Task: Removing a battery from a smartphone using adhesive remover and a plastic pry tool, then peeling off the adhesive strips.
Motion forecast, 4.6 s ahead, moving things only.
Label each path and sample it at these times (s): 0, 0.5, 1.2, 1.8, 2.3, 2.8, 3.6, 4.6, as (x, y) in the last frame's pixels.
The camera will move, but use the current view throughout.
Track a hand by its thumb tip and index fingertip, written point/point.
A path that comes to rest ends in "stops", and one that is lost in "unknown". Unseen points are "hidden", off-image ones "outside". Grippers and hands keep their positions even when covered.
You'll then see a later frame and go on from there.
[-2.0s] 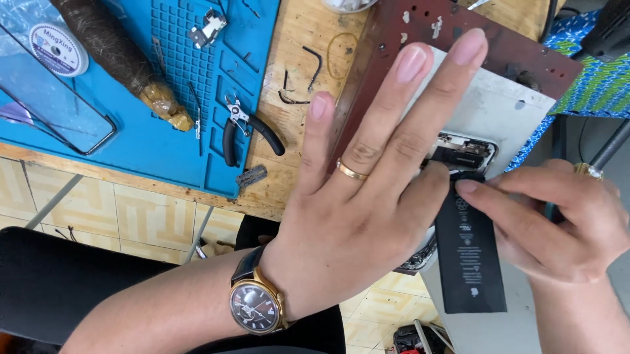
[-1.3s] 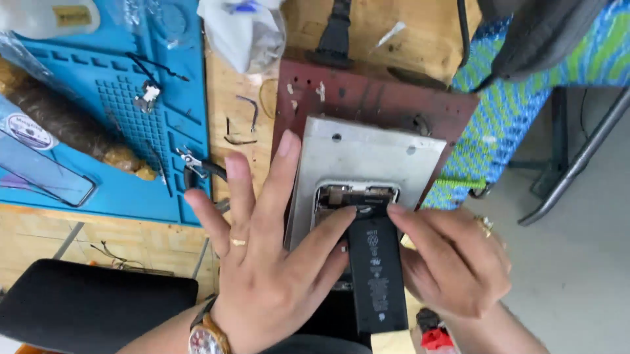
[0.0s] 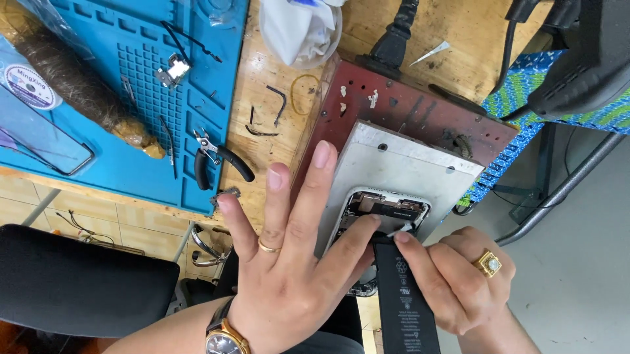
black phone battery: (406, 303) (518, 326) hidden hidden hidden hidden hidden hidden
left hand: (373, 238)/(373, 220) (365, 295)/(394, 273) unknown
right hand: (419, 252)/(405, 238) (421, 326)/(438, 298) unknown

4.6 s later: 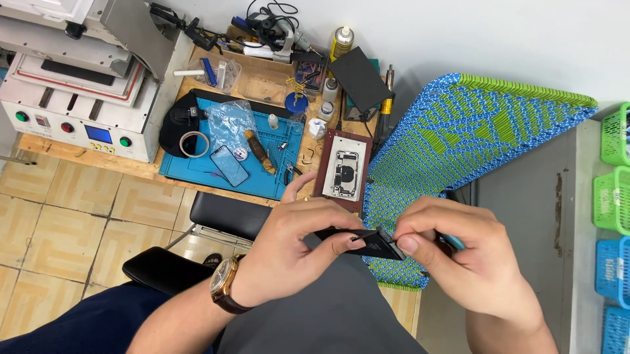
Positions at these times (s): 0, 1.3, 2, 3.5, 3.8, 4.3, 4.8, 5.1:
black phone battery: (364, 244) (353, 251) (348, 223) (317, 321) (317, 327) (313, 328) (316, 321) (320, 313)
teal pry tool: (451, 241) (418, 228) (444, 224) hidden hidden hidden hidden hidden
left hand: (359, 236)/(359, 238) (361, 239)/(380, 251) (352, 221)/(345, 220) (320, 307)/(317, 304) (320, 315)/(318, 308) (317, 297)/(314, 305) (320, 287)/(314, 297) (316, 263)/(324, 279)
right hand: (402, 234)/(400, 242) (372, 223)/(369, 231) (390, 213)/(387, 197) (354, 308)/(352, 302) (337, 299)/(335, 308) (333, 300)/(334, 305) (333, 293)/(337, 296) (336, 284)/(341, 290)

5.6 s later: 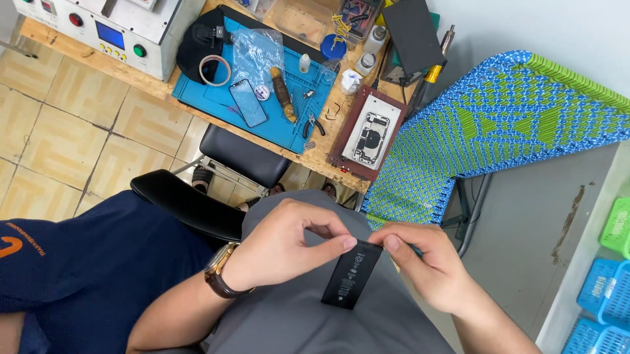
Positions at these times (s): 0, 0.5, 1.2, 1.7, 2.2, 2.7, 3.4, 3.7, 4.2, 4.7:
black phone battery: (352, 274) (384, 266) (489, 192) (531, 231) (525, 208) (514, 202) (508, 184) (503, 184) (501, 168) (459, 150)
teal pry tool: (415, 250) (448, 256) hidden hidden hidden hidden hidden hidden hidden hidden
left hand: (355, 240)/(348, 252) (394, 259)/(390, 242) (501, 207)/(514, 211) (566, 249)/(566, 238) (560, 263)/(571, 268) (541, 249)/(555, 261) (539, 221)/(561, 232) (510, 224)/(526, 238) (467, 166)/(465, 172) (447, 185)/(451, 175)
right hand: (388, 238)/(370, 247) (408, 247)/(404, 252) (517, 219)/(519, 210) (498, 240)/(520, 219) (544, 237)/(544, 223) (544, 222)/(541, 218) (531, 216)/(535, 209) (531, 215)/(528, 207) (508, 203)/(507, 204) (510, 189)/(487, 182)

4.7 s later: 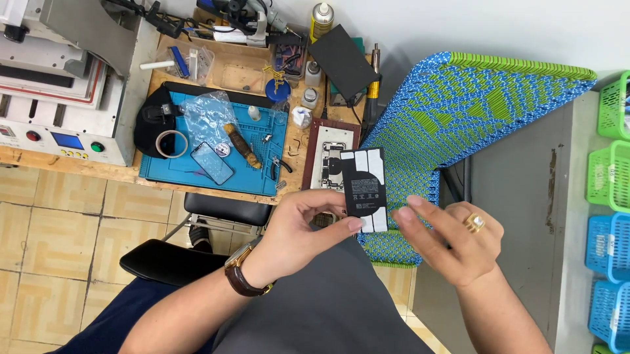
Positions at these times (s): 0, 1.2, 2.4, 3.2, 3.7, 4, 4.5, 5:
black phone battery: (364, 190) (362, 170) (279, 183) (162, 152) (188, 150) (241, 218) (251, 247) (273, 277)
left hand: (362, 225)/(364, 215) (348, 205)/(342, 208) (280, 201)/(266, 161) (109, 167)/(166, 124) (154, 148)/(199, 125) (231, 205)/(248, 203) (243, 235)/(256, 236) (268, 267)/(278, 270)
right hand: (422, 213)/(397, 213) (371, 194)/(370, 207) (314, 174)/(313, 185) (417, 250)/(422, 246) (379, 240)/(382, 241) (384, 246)/(385, 246) (369, 229)/(368, 227) (349, 185)/(342, 173)

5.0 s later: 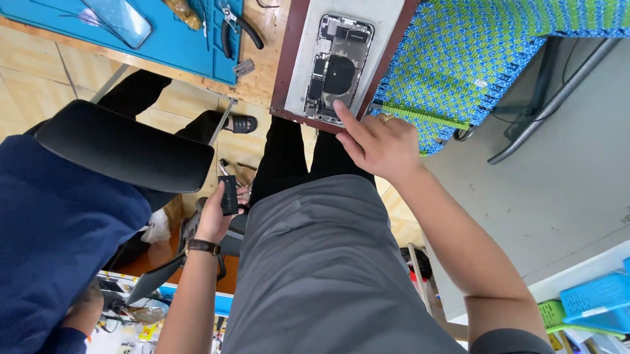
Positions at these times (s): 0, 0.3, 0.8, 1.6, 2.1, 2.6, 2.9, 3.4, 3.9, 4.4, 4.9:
black phone battery: (228, 195) (238, 193) (241, 200) (234, 195) (240, 214) (158, 267) (145, 335) (209, 344) (234, 352) (238, 349) outside
opened smartphone chassis: (339, 70) (339, 70) (339, 70) (339, 70) (346, 74) (333, 93) (222, 203) (169, 289) (201, 298) (210, 300) (208, 297)
left hand: (222, 183)/(239, 183) (229, 183)/(244, 181) (230, 189)/(244, 190) (230, 188)/(240, 186) (217, 216)/(234, 202) (88, 337)/(109, 288) outside outside/(197, 353) (246, 352)/(244, 333) (255, 340)/(253, 321) outside/(270, 341)
right hand: (344, 132)/(336, 107) (338, 127)/(332, 103) (331, 130)/(329, 100) (340, 103)/(352, 60) (348, 76)/(366, 34) (328, 104)/(339, 85) (211, 228)/(205, 222) (153, 319)/(151, 312) (184, 322)/(184, 318) (201, 324)/(203, 316) (213, 332)/(211, 316)

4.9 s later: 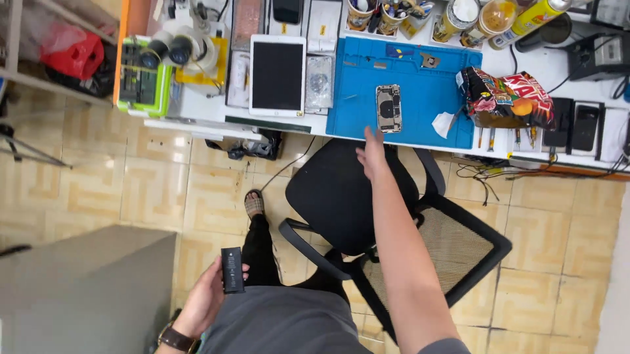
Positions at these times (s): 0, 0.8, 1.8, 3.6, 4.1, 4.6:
black phone battery: (232, 269) (124, 152) (339, 119) (357, 111) stops
black mesh-back office chair: (364, 211) (352, 240) (366, 149) stops
left hand: (217, 258)/(241, 258) (77, 126)/(119, 134) (339, 69)/(333, 87) (332, 159)/(313, 147) (309, 164)/(308, 170) (302, 152)/(300, 159)
right hand: (369, 127)/(378, 129) (269, 294)/(288, 286) (349, 162)/(363, 169) (503, 122)/(508, 124) unknown

